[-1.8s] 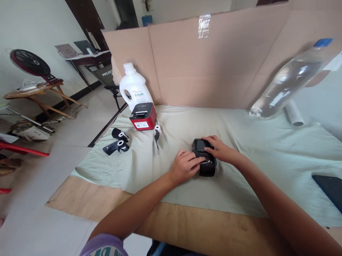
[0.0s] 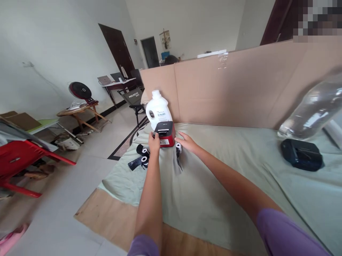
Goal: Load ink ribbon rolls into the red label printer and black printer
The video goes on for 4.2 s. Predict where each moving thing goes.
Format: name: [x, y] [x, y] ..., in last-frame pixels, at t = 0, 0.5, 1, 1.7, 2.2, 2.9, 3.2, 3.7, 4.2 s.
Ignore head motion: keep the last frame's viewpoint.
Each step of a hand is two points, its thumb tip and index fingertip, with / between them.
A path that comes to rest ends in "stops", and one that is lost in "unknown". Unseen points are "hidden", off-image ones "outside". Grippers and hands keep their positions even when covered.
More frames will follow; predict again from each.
red label printer: [165, 134] [167, 123] [235, 154] [237, 159] stops
left hand: [155, 133]/[152, 131] [156, 126]/[156, 120] [222, 155]/[218, 145] [227, 163]/[222, 156] [227, 163]/[226, 160] [225, 163]/[223, 161] stops

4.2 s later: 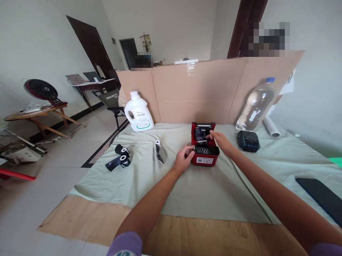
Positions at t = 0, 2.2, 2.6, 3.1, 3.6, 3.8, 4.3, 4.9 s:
red label printer: [205, 148] [204, 139] [204, 150] [206, 146] stops
black ink ribbon roll: [158, 148] [161, 149] [182, 136] [185, 143] [184, 143] [186, 145] [202, 141] [205, 147]
black ink ribbon roll: [202, 139] [137, 152] stops
left hand: [193, 151]/[194, 149] [194, 155]/[194, 157] [192, 150]/[192, 146] [194, 143]/[186, 131] [193, 143]/[186, 132] [196, 145]/[189, 134] [202, 154]/[207, 152] [204, 155]/[208, 153]
right hand: [209, 131]/[211, 141] [159, 147]/[159, 144] [184, 133]/[183, 132] [189, 139]/[187, 138] [191, 137]/[189, 136] [190, 141]/[188, 141] [204, 142]/[200, 141] [214, 121]/[212, 123]

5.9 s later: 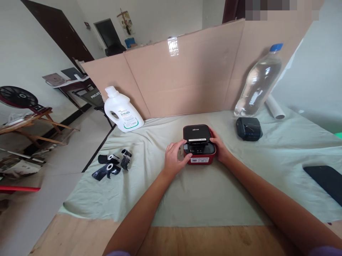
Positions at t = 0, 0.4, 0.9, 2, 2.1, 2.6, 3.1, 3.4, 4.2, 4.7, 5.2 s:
black portable printer: [249, 129] [249, 129] [249, 129] [249, 129] [249, 129] [249, 129] [249, 129] [249, 129] [223, 138] [190, 160] [191, 161]
red label printer: [199, 145] [199, 145] [199, 143] [199, 145] [198, 145] [138, 131] [133, 133] stops
left hand: [191, 152]/[186, 141] [190, 153]/[186, 141] [190, 154]/[188, 144] [188, 149]/[188, 141] [185, 148]/[186, 142] [126, 131]/[127, 126] [118, 131]/[118, 128] [163, 150]/[165, 142] [195, 182]/[195, 166] [180, 172]/[183, 156] [180, 170]/[183, 156]
right hand: [209, 138]/[205, 126] [211, 136]/[206, 127] [208, 138]/[205, 127] [208, 152]/[207, 137] [199, 157]/[205, 137] [133, 138]/[140, 121] [131, 138]/[135, 124] [199, 133]/[203, 121] [218, 150]/[235, 133] [185, 175]/[204, 154] [185, 175]/[205, 154]

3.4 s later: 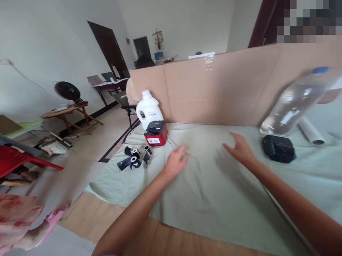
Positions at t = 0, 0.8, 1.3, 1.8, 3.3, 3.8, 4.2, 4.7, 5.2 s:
black portable printer: [278, 149] [248, 153] [212, 169] [212, 171] [211, 170] [214, 169] stops
black ink ribbon roll: hidden hidden hidden hidden [215, 172] [216, 168] [215, 166] [175, 161] [156, 168]
left hand: [186, 154]/[188, 147] [216, 194]/[215, 176] [199, 179]/[203, 164] [199, 178]/[203, 164] [198, 169]/[202, 153] [210, 162]/[213, 160] [211, 168]/[214, 166] [174, 150]/[174, 143] [155, 153]/[153, 147]
right hand: [222, 144]/[227, 133] [243, 165]/[264, 151] [206, 184]/[230, 165] stops

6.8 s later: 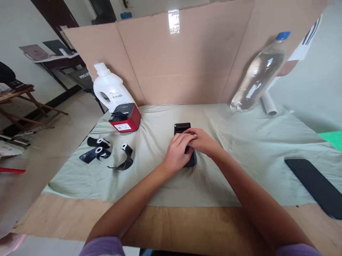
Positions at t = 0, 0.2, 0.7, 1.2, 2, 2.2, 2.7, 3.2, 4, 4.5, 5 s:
black portable printer: [187, 151] [185, 151] [184, 149] [184, 149] [185, 151] [185, 150] [184, 152] [225, 122] [244, 120] stops
red label printer: [125, 119] [125, 119] [125, 119] [125, 119] [125, 119] [125, 119] [125, 119] [125, 119] [125, 119] [126, 118] [147, 117]
black ink ribbon roll: [178, 138] [187, 138] [183, 142] [181, 146] hidden hidden hidden hidden hidden hidden hidden
left hand: [190, 145]/[196, 138] [186, 155]/[187, 145] [187, 161]/[188, 152] [187, 161]/[188, 151] [189, 163]/[188, 161] [189, 164]/[188, 164] [185, 170]/[186, 147] [226, 137]/[229, 119] [227, 125]/[224, 109] [112, 115]/[107, 112] [131, 115]/[134, 110]
right hand: [185, 142]/[181, 139] [188, 139]/[184, 133] [187, 140]/[183, 138] [188, 137]/[185, 132] [186, 144]/[182, 141] [185, 147]/[184, 139] [185, 146]/[188, 139] [236, 113]/[229, 111] [266, 109]/[263, 105] [134, 123]/[137, 110] [146, 129]/[158, 104]

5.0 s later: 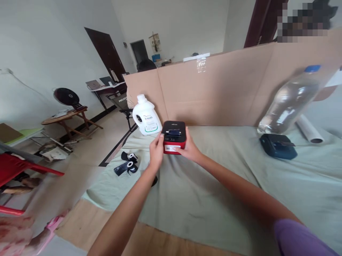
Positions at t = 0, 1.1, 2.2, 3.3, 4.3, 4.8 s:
red label printer: [174, 137] [212, 159] [211, 158] [211, 148] [209, 153] [210, 156]
black ink ribbon roll: hidden hidden [212, 155] [149, 147] [153, 148] [153, 148]
black ink ribbon roll: [154, 181] [154, 181] [154, 181] [154, 181] [155, 165] [210, 155]
left hand: [162, 135]/[164, 130] [198, 164]/[199, 161] [195, 163]/[198, 160] [198, 164]/[198, 168] [194, 165]/[198, 162] [199, 170]/[199, 159]
right hand: [173, 148]/[185, 126] [212, 177]/[226, 150] [215, 150]/[210, 149] [151, 148]/[151, 144] [159, 166]/[152, 163] [209, 152]/[203, 150]

